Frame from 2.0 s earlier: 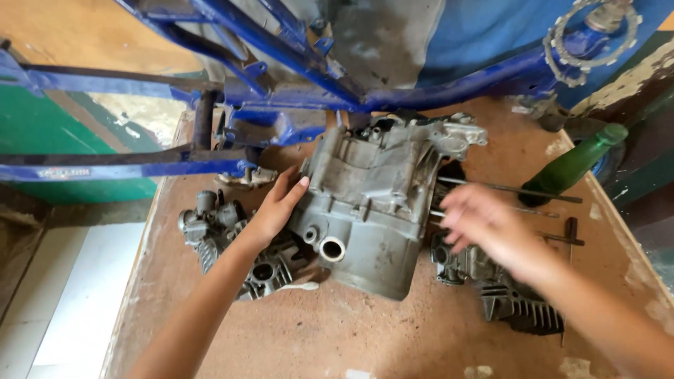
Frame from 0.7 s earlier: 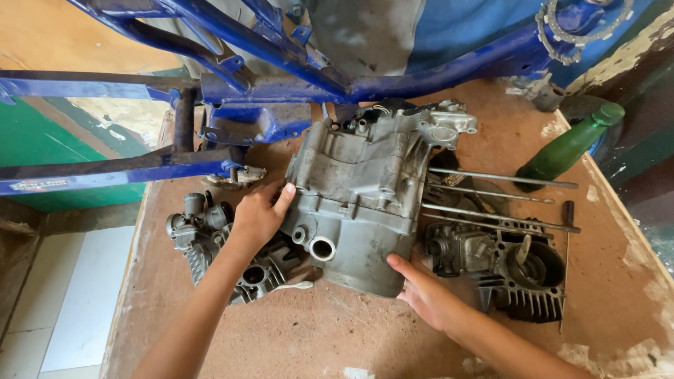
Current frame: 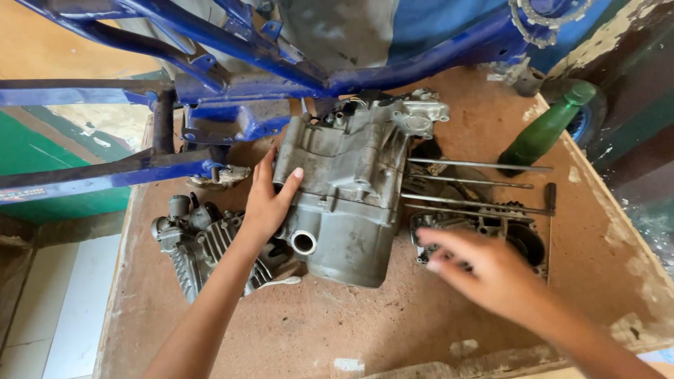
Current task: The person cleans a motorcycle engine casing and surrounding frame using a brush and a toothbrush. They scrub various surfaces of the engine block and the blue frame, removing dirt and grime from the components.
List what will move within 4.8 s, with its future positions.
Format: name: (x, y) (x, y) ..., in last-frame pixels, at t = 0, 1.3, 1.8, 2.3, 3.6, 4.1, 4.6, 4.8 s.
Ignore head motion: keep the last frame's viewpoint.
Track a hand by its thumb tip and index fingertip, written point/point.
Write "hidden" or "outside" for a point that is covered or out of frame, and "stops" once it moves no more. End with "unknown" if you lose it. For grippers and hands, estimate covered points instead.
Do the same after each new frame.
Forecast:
orange and white toothbrush: (276, 282) (276, 282) (276, 282) (276, 282) hidden (254, 302) (272, 312) (318, 289)
left hand: (299, 174)/(273, 151) (301, 174)/(269, 141) (311, 172)/(301, 136) (313, 248)/(298, 252) (291, 282)/(297, 278) (283, 310)/(296, 302) (295, 313)/(318, 301) (313, 284)/(321, 280)
right hand: (438, 263)/(422, 232) (537, 192)/(529, 186) (520, 199)/(516, 196) (539, 171)/(535, 160) (335, 282)/(329, 283) (333, 283)/(323, 285) (334, 283)/(327, 286) (335, 278)/(331, 275)

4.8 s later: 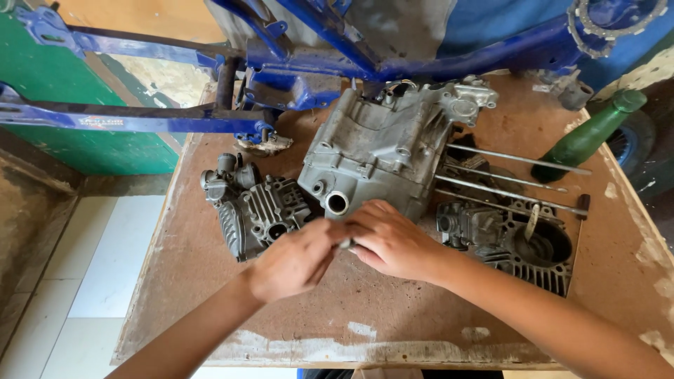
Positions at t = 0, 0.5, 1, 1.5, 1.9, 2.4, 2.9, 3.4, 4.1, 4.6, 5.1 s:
grey motorcycle engine casing with long studs: (377, 158) (390, 175) (375, 159) (375, 161) (377, 162) (375, 162) (383, 162) (397, 155) stops
orange and white toothbrush: (339, 244) (440, 129) (488, 135) (486, 142) (484, 137) (477, 134) (483, 133) (505, 117) (502, 132) (481, 135) (469, 132)
left hand: (335, 240)/(343, 238) (409, 122)/(412, 85) (422, 156)/(397, 111) (417, 160)/(396, 116) (414, 161)/(397, 117) (412, 164)/(396, 119) (423, 145)/(413, 105) (438, 101)/(448, 76) (427, 92)/(437, 82) stops
right hand: (355, 241)/(351, 239) (442, 145)/(439, 138) (500, 136)/(498, 133) (493, 143)/(495, 145) (489, 139)/(494, 135) (487, 134)/(490, 139) (489, 137)/(486, 135) (507, 121)/(507, 122) (512, 132)/(511, 137) (491, 136)/(491, 139) (478, 131)/(483, 128)

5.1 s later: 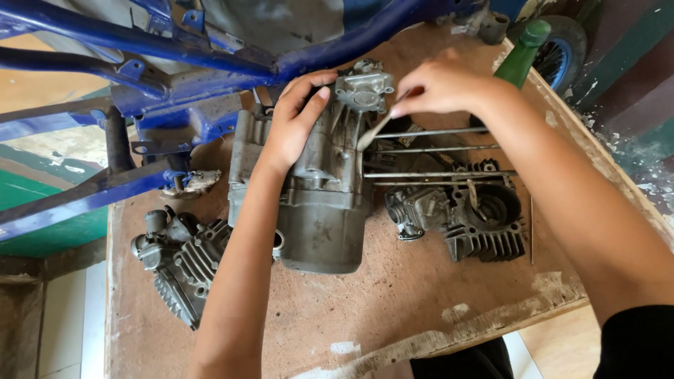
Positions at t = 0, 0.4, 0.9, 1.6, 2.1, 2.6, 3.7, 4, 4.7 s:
grey motorcycle engine casing with long studs: (314, 177) (312, 177) (311, 178) (309, 182) (305, 183) stops
orange and white toothbrush: (390, 117) (382, 131) (378, 143) (388, 136) (384, 153) (385, 156) (386, 158) (384, 146) (385, 152)
left hand: (325, 94)/(334, 79) (324, 94)/(333, 80) (324, 94)/(332, 81) (299, 100)/(295, 77) (301, 100)/(307, 86) (302, 99)/(312, 92) (297, 101)/(310, 102) stops
right hand: (399, 111)/(404, 105) (385, 129)/(399, 118) (385, 138)/(397, 128) (391, 136)/(406, 116) (389, 147)/(398, 131) (389, 154)/(400, 134) (392, 154)/(402, 140) (393, 144)/(404, 137) (392, 154)/(404, 143)

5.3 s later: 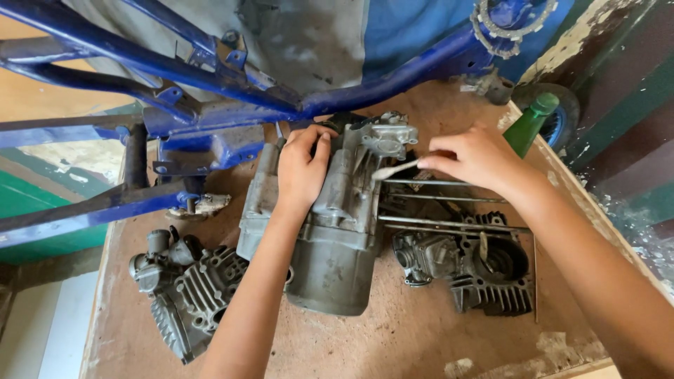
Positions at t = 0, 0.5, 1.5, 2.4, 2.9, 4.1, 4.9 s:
orange and white toothbrush: (418, 163) (426, 169) (431, 171) (474, 173) (470, 172) (421, 177) (416, 192)
right hand: (423, 165)/(436, 159) (433, 165)/(433, 160) (436, 169)/(451, 157) (491, 170)/(498, 163) (484, 170)/(489, 165) (424, 177)/(433, 173) (423, 192)/(430, 187)

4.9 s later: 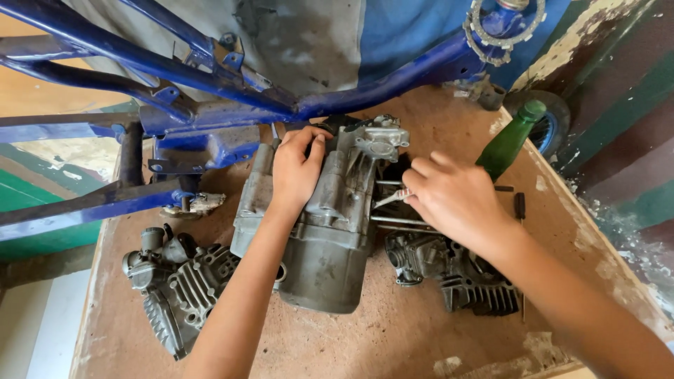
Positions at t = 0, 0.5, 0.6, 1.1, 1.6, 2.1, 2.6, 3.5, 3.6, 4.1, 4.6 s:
orange and white toothbrush: (406, 194) (407, 187) (408, 185) (407, 192) (416, 185) (394, 180) (401, 178) (410, 95) (411, 101) (415, 101) (406, 107)
left hand: (319, 139)/(332, 140) (317, 140)/(330, 141) (318, 140)/(331, 141) (323, 141)/(327, 132) (324, 142)/(328, 122) (336, 135)/(344, 119) (341, 131)/(340, 119) (327, 131)/(331, 118) (330, 132)/(332, 115) (310, 148)/(314, 127) (322, 150)/(327, 139)
right hand: (414, 195)/(420, 189) (412, 189)/(418, 183) (412, 188)/(418, 180) (413, 193)/(421, 188) (423, 183)/(430, 176) (390, 182)/(399, 171) (404, 175)/(417, 160) (409, 79)/(414, 85) (407, 86)/(414, 93) (413, 87)/(418, 95) (403, 95)/(409, 104)

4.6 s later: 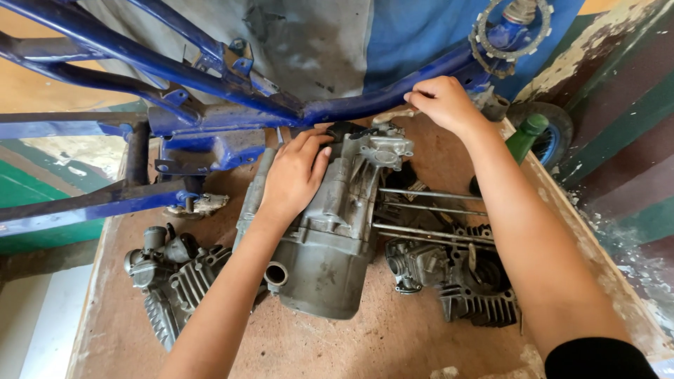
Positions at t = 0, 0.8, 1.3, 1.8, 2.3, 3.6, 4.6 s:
orange and white toothbrush: (412, 112) (407, 113) (405, 113) (415, 106) (419, 119) (409, 127) (407, 115)
left hand: (329, 151)/(334, 140) (323, 149)/(329, 144) (323, 151)/(326, 143) (335, 137)/(335, 123) (372, 130)/(372, 138) (363, 153)/(374, 126) (364, 141)/(364, 123)
right hand: (409, 100)/(414, 109) (405, 103)/(412, 114) (401, 86)/(408, 104) (417, 78)/(426, 91) (412, 94)/(417, 104) (395, 113)/(408, 127) (407, 88)/(421, 106)

